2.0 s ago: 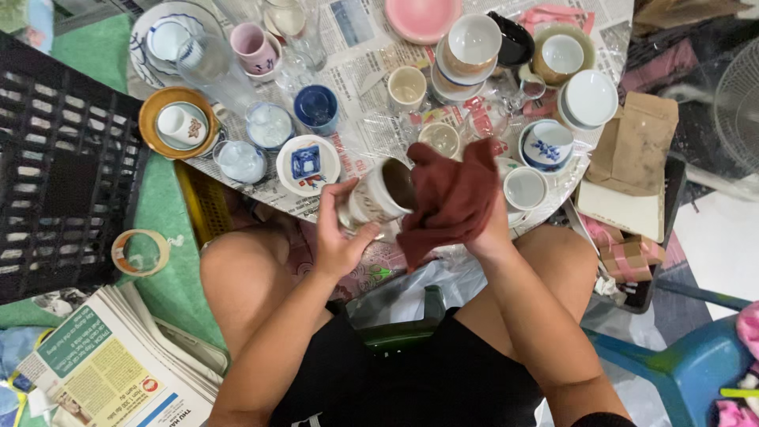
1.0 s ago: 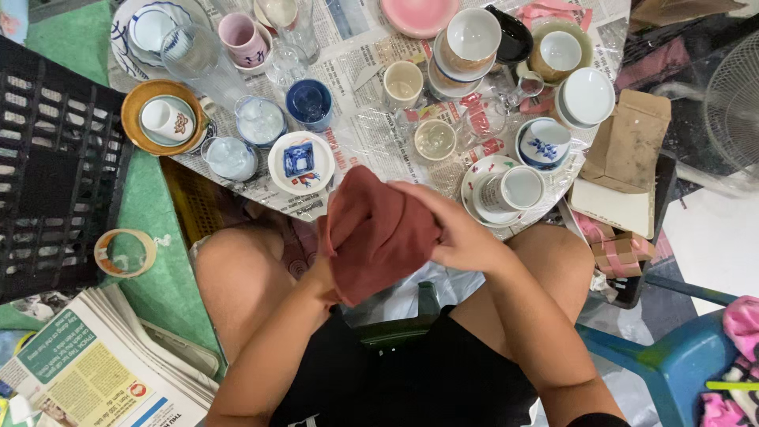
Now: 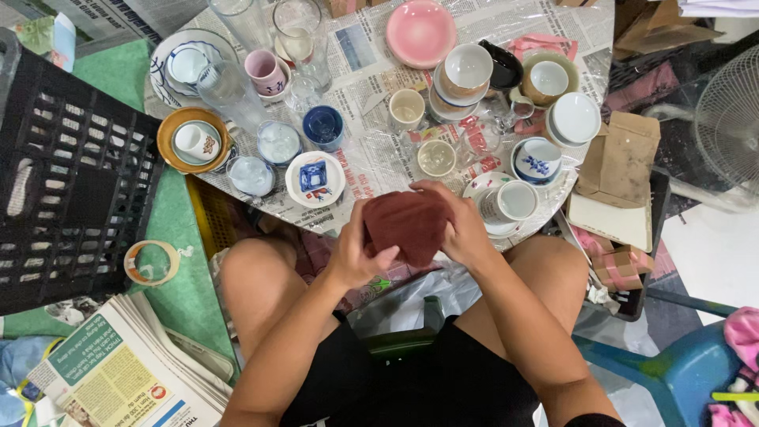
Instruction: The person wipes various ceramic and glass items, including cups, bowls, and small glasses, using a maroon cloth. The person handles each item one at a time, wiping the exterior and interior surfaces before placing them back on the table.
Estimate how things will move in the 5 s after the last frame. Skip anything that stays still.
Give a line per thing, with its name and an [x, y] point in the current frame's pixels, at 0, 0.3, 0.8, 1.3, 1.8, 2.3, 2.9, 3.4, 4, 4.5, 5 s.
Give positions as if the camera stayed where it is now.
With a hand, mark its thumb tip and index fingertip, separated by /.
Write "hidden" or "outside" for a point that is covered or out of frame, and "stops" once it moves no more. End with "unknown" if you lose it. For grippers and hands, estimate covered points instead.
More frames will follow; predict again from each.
maroon cloth: [407, 224] [393, 222] [399, 221] [371, 244] [400, 258] [392, 239] [389, 231] [400, 260] [410, 225] [443, 258] [646, 236]
footed mug with brown lettering: hidden hidden hidden hidden hidden hidden hidden hidden [375, 237] [346, 241] [368, 239]
left hand: [395, 251]/[382, 202] [361, 211]/[396, 204] [396, 249]/[380, 197] [357, 243]/[389, 225] [389, 286]/[371, 226] [366, 223]/[391, 210] [393, 256]/[375, 198] [380, 265]/[383, 196] [370, 246]/[364, 200] [313, 209]/[365, 191] [347, 208]/[396, 204]
right hand: [425, 209]/[415, 186] [406, 227]/[406, 183] [424, 211]/[405, 188] [398, 253]/[374, 225] [433, 233]/[386, 212] [408, 265]/[397, 215] [393, 268]/[388, 192] [406, 244]/[395, 244] [406, 216]/[400, 201] [429, 247]/[398, 250] [529, 183]/[484, 180]

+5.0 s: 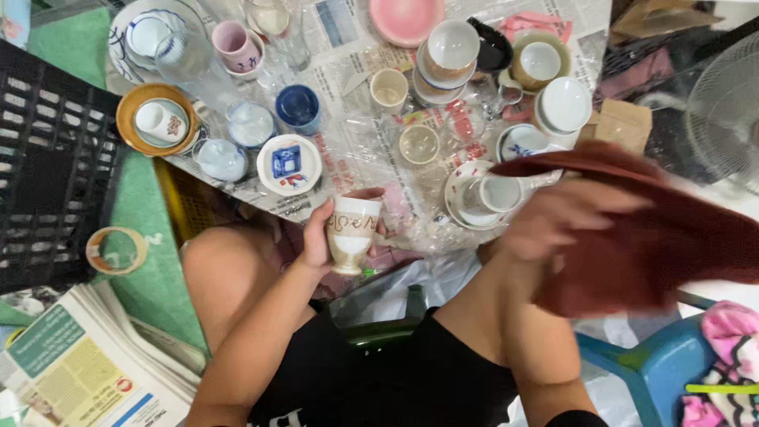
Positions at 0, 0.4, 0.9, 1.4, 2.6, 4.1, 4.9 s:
maroon cloth: [640, 237] [424, 208] [430, 196] [401, 203] [396, 210] [376, 215] [394, 206]
footed mug with brown lettering: [353, 231] [364, 230] [358, 199] [344, 63] [334, 51] [325, 71] [325, 71]
small clear glass: hidden hidden hidden [397, 125] [397, 125] hidden [349, 213]
left hand: [330, 200]/[384, 194] [348, 215]/[379, 191] [365, 220]/[360, 160] [357, 94]/[335, 33] [379, 103]/[375, 61] [353, 200]/[356, 177] [363, 220]/[356, 199]
right hand: [520, 176]/[472, 173] [442, 178]/[424, 165] [459, 169]/[435, 159] [424, 183]/[410, 182] [412, 197]/[393, 196] [401, 281]/[375, 222] [408, 205]/[397, 199]

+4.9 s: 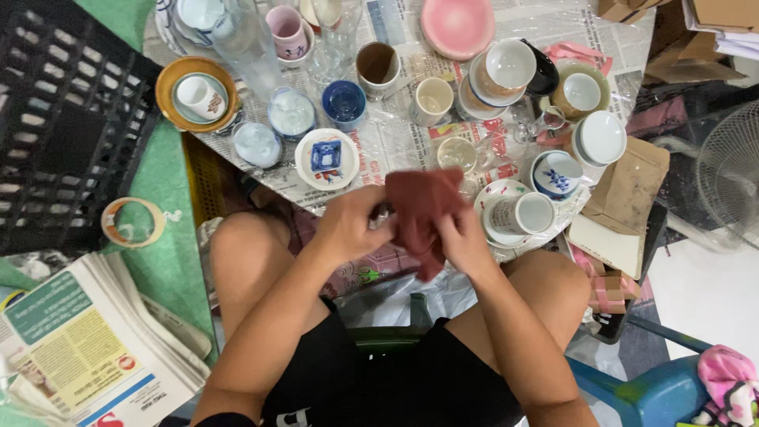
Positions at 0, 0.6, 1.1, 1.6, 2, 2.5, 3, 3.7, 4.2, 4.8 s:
maroon cloth: [422, 213] [418, 206] [413, 220] [431, 217] [396, 209] [410, 227] [399, 222] [406, 190] [404, 228] [399, 290]
small clear glass: [382, 215] [383, 227] [383, 236] [393, 221] [358, 211] [366, 222] [358, 215] [378, 216] [378, 220] [369, 245]
left hand: [396, 223]/[391, 202] [384, 212]/[404, 237] [405, 249]/[389, 233] [410, 233]/[399, 210] [370, 209]/[369, 205] [383, 212]/[385, 211] [374, 205]/[376, 203] [391, 213]/[388, 206] [399, 225]/[391, 208] [383, 260]/[369, 236]
right hand: [436, 215]/[426, 207] [433, 234]/[438, 221] [454, 210]/[438, 208] [479, 209]/[432, 189] [433, 229]/[413, 208] [441, 210]/[432, 213] [420, 242]/[418, 209] [411, 232]/[420, 186] [385, 255]/[396, 206] [387, 280]/[371, 257]

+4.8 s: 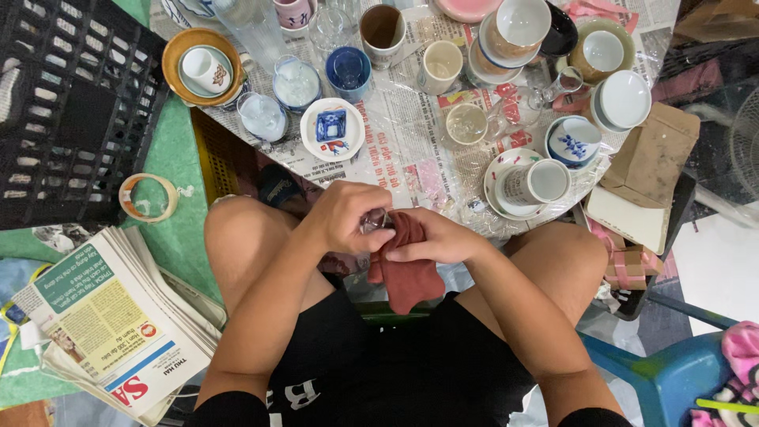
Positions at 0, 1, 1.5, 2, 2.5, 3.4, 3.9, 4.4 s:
maroon cloth: [406, 267] [431, 196] [438, 188] [432, 175] [433, 180] [439, 184] [436, 191] [427, 196]
small clear glass: [375, 222] [404, 204] [404, 201] [405, 218] [411, 223] [394, 191] [390, 193] [390, 208]
left hand: [389, 237]/[375, 212] [394, 186]/[387, 212] [420, 212]/[409, 197] [429, 219]/[407, 218] [434, 232]/[408, 229] [411, 205]/[401, 170] [408, 200]/[386, 193] [393, 178]/[399, 205]
right hand: [394, 257]/[378, 234] [420, 203]/[427, 176] [431, 180]/[456, 128] [427, 177]/[445, 161] [420, 186]/[460, 175] [454, 166]/[444, 146] [446, 176]/[451, 163] [422, 199]/[433, 176]

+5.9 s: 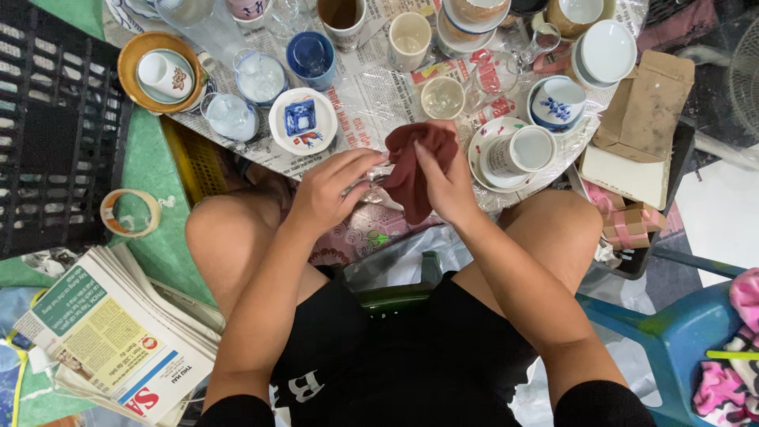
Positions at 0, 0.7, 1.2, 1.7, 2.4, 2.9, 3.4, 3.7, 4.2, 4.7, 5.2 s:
maroon cloth: [415, 166] [416, 164] [419, 164] [426, 161] [408, 191] [405, 251] [397, 181] [401, 175] [403, 186] [413, 176] [449, 120]
small clear glass: [374, 180] [371, 178] [375, 173] [390, 193] [379, 196] [366, 194] [354, 172] [357, 175] [363, 180] [385, 183] [340, 106]
left hand: [374, 190]/[381, 155] [378, 189]/[365, 175] [388, 189]/[378, 161] [399, 208]/[388, 175] [393, 220]/[383, 177] [372, 216]/[381, 180] [371, 184]/[366, 152] [364, 178]/[356, 171] [376, 190]/[369, 183] [397, 203]/[385, 165] [329, 132]/[317, 87]
right hand: [422, 145]/[418, 132] [427, 154]/[426, 136] [426, 142]/[428, 128] [424, 146]/[429, 123] [389, 218]/[385, 174] [383, 235]/[364, 220] [373, 196]/[392, 131] [380, 194]/[409, 137] [409, 176]/[410, 140] [430, 149]/[419, 124] [507, 117]/[463, 110]

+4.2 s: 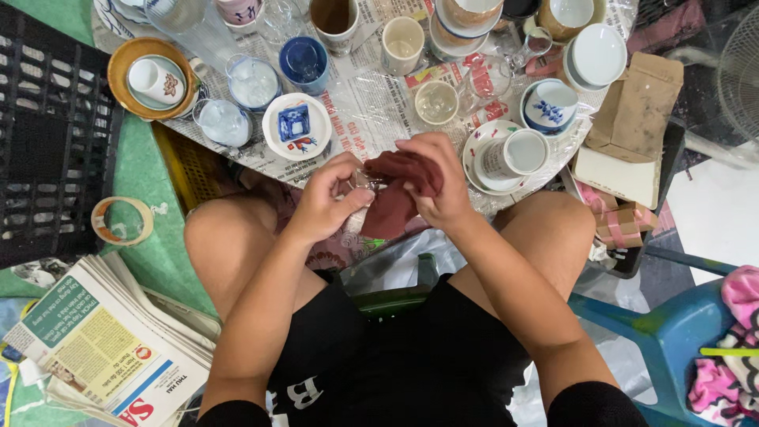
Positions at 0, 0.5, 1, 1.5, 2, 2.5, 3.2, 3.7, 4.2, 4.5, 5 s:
maroon cloth: [397, 190] [408, 180] [443, 124] [417, 185] [405, 183] [404, 185] [417, 165] [412, 155] [410, 173] [482, 109] [398, 151]
small clear glass: [358, 184] [378, 187] [331, 111] outside outside outside outside stops
plain cream cup: [402, 44] [402, 44] [402, 44] [402, 44] [402, 44] [402, 44] [388, 48] [363, 152] [374, 147] [371, 153] [368, 171]
left hand: [370, 194]/[364, 187] [392, 207]/[380, 169] [323, 137]/[310, 93] outside outside [400, 18]/outside [389, 52]/[385, 36] [350, 158]/[369, 117] [352, 140]/[357, 116] [346, 140]/[362, 121] [356, 152]/[368, 135]
right hand: [403, 180]/[403, 145] [424, 153]/[412, 128] [500, 120]/[456, 113] [477, 143]/[420, 149] [456, 151]/[413, 162] [454, 155]/[412, 165] [479, 130]/[426, 132] [427, 142]/[400, 128] [432, 139]/[419, 117] [527, 101]/[503, 68] [413, 196]/[393, 173]

